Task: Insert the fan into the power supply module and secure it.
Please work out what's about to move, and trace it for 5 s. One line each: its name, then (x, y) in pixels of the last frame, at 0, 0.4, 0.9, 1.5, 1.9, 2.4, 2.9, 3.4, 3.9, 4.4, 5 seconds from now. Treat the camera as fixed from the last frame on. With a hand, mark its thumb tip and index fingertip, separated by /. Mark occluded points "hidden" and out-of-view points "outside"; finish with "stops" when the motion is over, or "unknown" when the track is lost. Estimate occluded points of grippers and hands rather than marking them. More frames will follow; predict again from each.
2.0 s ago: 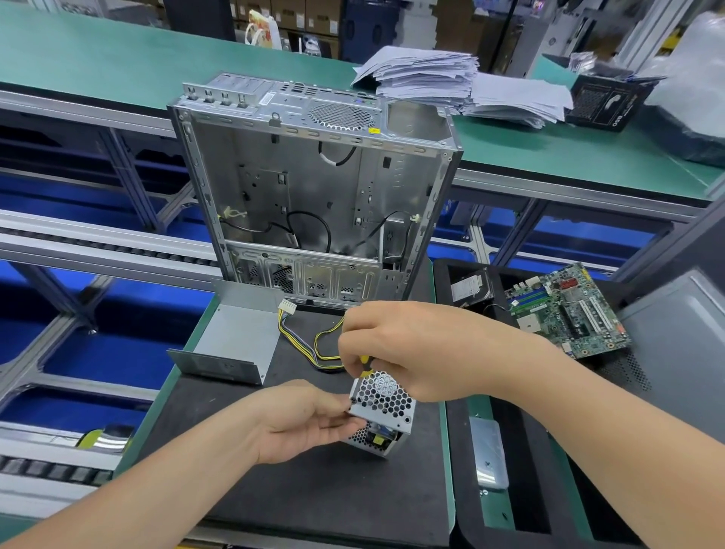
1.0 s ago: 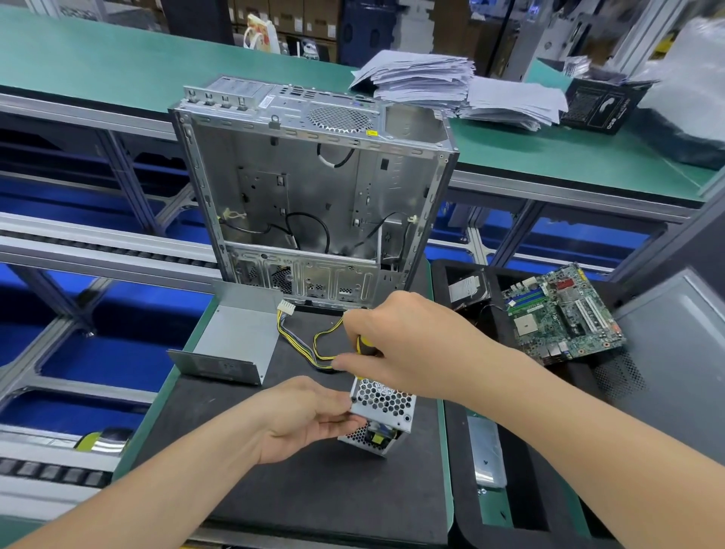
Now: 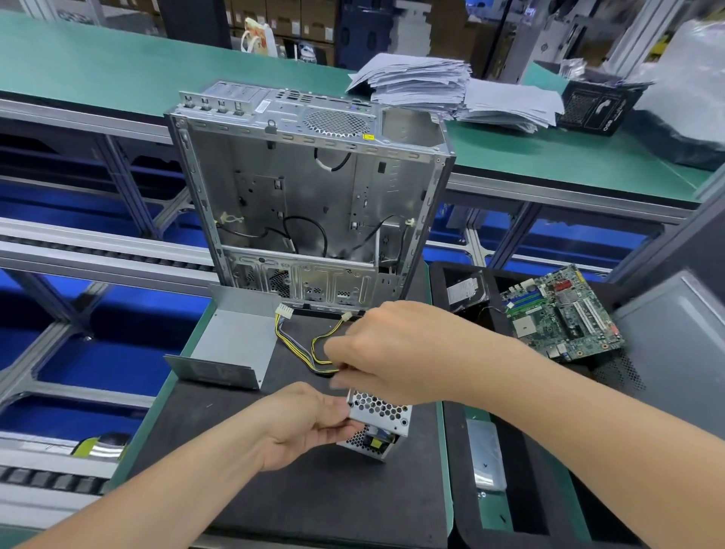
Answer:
yellow and black screwdriver: (356, 370) (354, 376) (358, 375) (354, 375) (355, 372) (350, 375) (354, 375) (349, 374) (355, 340) (359, 352) (364, 366)
left hand: (348, 417)/(362, 423) (348, 415)/(363, 420) (346, 418)/(358, 424) (345, 416)/(361, 422) (347, 414)/(361, 419) (347, 416)/(361, 421) (347, 417)/(356, 421) (344, 415)/(352, 414) (346, 416)/(353, 411) (344, 415)/(352, 411) (344, 414)/(360, 405)
right hand: (332, 372)/(354, 362) (321, 358)/(352, 345) (378, 352)/(366, 359) (341, 354)/(368, 352) (346, 336)/(371, 342) (348, 368)/(349, 361) (326, 361)/(354, 349) (361, 357)/(348, 360) (343, 335)/(370, 344) (374, 360)/(363, 367) (348, 329)/(380, 343)

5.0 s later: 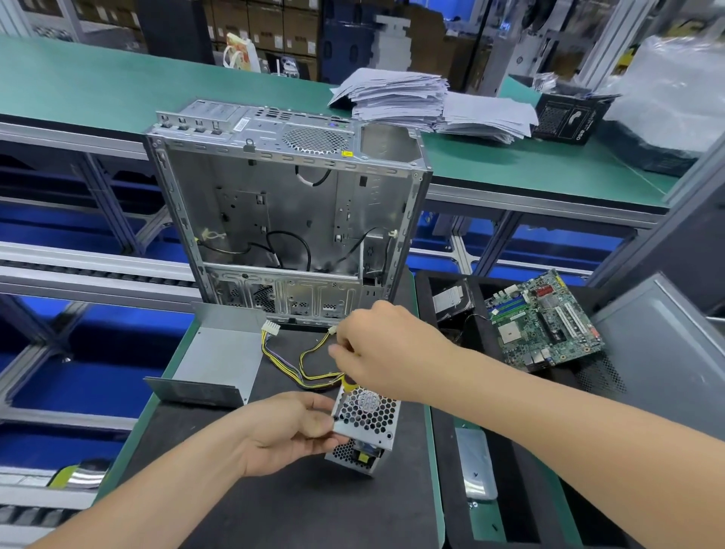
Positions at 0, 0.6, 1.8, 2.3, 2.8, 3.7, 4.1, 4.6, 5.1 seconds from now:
yellow and black screwdriver: (348, 383) (323, 371) (506, 397) (503, 406) (504, 406) (494, 307) (464, 308) (449, 303) (435, 335)
silver power supply module: (365, 426) (363, 432) (371, 402) stops
small black screw: hidden hidden hidden hidden hidden (440, 327) (414, 332) (400, 333) (406, 381)
left hand: (331, 431)/(347, 421) (329, 429)/(339, 411) (496, 468)/(505, 475) (475, 496)/(472, 496) (490, 520)/(483, 511) (433, 340)/(423, 326) (406, 340)/(397, 328) (373, 332)/(381, 312) (379, 381)/(382, 375)
right hand: (331, 345)/(363, 358) (310, 388)/(323, 370) (516, 423)/(509, 411) (516, 431)/(507, 417) (518, 429)/(509, 417) (519, 290)/(502, 300) (478, 288)/(476, 304) (462, 277)/(466, 296) (432, 310)/(448, 325)

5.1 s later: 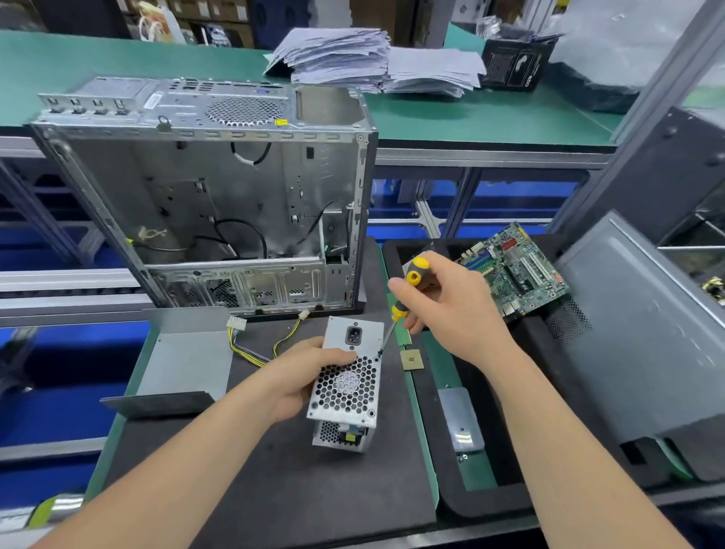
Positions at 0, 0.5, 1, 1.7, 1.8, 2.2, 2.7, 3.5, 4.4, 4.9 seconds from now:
yellow and black screwdriver: (402, 306) (388, 310) (389, 312) (384, 324) (384, 324) (395, 319) (382, 329) (382, 333) (383, 321) (388, 310)
left hand: (354, 360)/(357, 353) (356, 363)/(361, 352) (356, 362)/(354, 344) (379, 369)/(351, 342) stops
right hand: (395, 280)/(415, 293) (379, 320)/(374, 301) (370, 288)/(405, 287) (397, 313)/(381, 325) (385, 313)/(380, 320) (366, 279)/(418, 291) (405, 314)/(380, 324) (384, 324)/(376, 330) (384, 319)/(377, 319) (378, 319)/(382, 305)

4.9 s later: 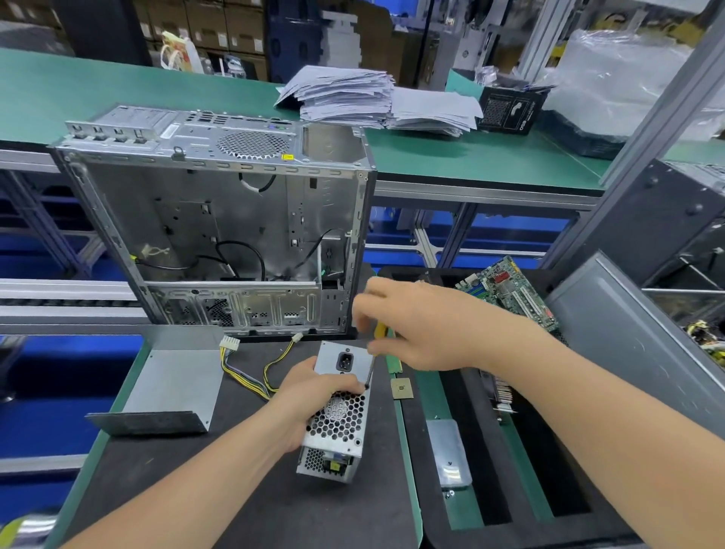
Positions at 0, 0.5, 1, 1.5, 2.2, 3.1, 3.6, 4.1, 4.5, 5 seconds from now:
yellow and black screwdriver: (378, 340) (380, 343) (377, 356) (379, 353) (384, 348) (379, 341) (369, 345) (371, 349) (380, 348) (429, 320)
left hand: (364, 393)/(352, 372) (362, 394)/(355, 375) (364, 392)/(355, 374) (364, 392)/(350, 370) (363, 391)/(355, 372) (363, 391)/(349, 372) (360, 395)/(350, 386) (359, 392)/(343, 379) (364, 377)/(344, 364) (373, 380)/(343, 359)
right hand: (368, 348)/(372, 334) (351, 318)/(405, 325) (397, 353)/(374, 360) (345, 327)/(395, 333) (351, 311)/(412, 328) (365, 341)/(375, 327) (349, 334)/(380, 334) (376, 347)/(369, 345) (347, 322)/(414, 330) (443, 298)/(459, 330)

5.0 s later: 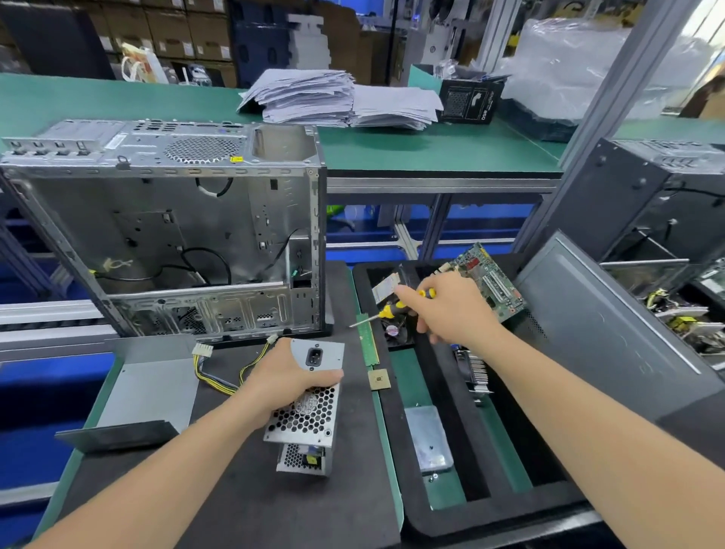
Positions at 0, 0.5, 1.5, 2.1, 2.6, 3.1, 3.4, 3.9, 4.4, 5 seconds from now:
yellow and black screwdriver: (392, 308) (436, 342) (453, 388) (453, 387) (442, 357) (436, 295) (402, 297) (371, 302) (364, 314) (367, 333)
small black screw: hidden hidden hidden hidden hidden (387, 330) (355, 334) (326, 340) (324, 350) (335, 382)
left hand: (342, 371)/(313, 354) (394, 331)/(403, 340) (423, 464)/(428, 465) (426, 476)/(429, 473) (426, 414)/(432, 409) (386, 338)/(381, 328) (358, 341)/(349, 323) (329, 349)/(319, 327) (330, 358)/(323, 341) (302, 371)/(306, 344)
right hand: (403, 286)/(422, 315) (443, 355)/(434, 354) (453, 415)/(449, 398) (452, 412)/(450, 402) (442, 377)/(440, 361) (450, 279)/(443, 290) (415, 275)/(408, 292) (382, 280)/(379, 298) (370, 290)/(382, 307) (370, 307)/(372, 318)

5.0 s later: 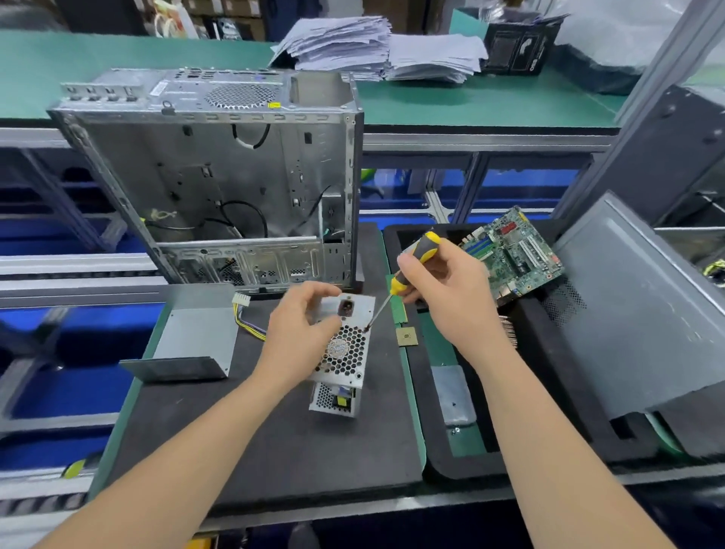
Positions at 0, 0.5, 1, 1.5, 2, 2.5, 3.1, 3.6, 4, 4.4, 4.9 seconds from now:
yellow and black screwdriver: (401, 282) (386, 313) (374, 324) (358, 329) (370, 331) (368, 332) (364, 337) (365, 331) (358, 333) stops
small black screw: (368, 327) (366, 369) (351, 377) stops
left hand: (336, 317)/(340, 292) (349, 367)/(346, 360) (351, 377)/(354, 356) (354, 379)/(350, 363) (354, 379)/(353, 362) (361, 383)/(358, 358) (360, 382)/(355, 359) (357, 383)/(350, 359) stops
right hand: (405, 256)/(406, 268) (381, 286)/(394, 297) (367, 300)/(379, 308) (357, 328)/(343, 302) (349, 304)/(389, 318) (361, 332)/(357, 319) (358, 341)/(345, 331) (330, 301)/(386, 316) (347, 327)/(352, 323) (320, 307)/(369, 318) (338, 310)/(365, 313)

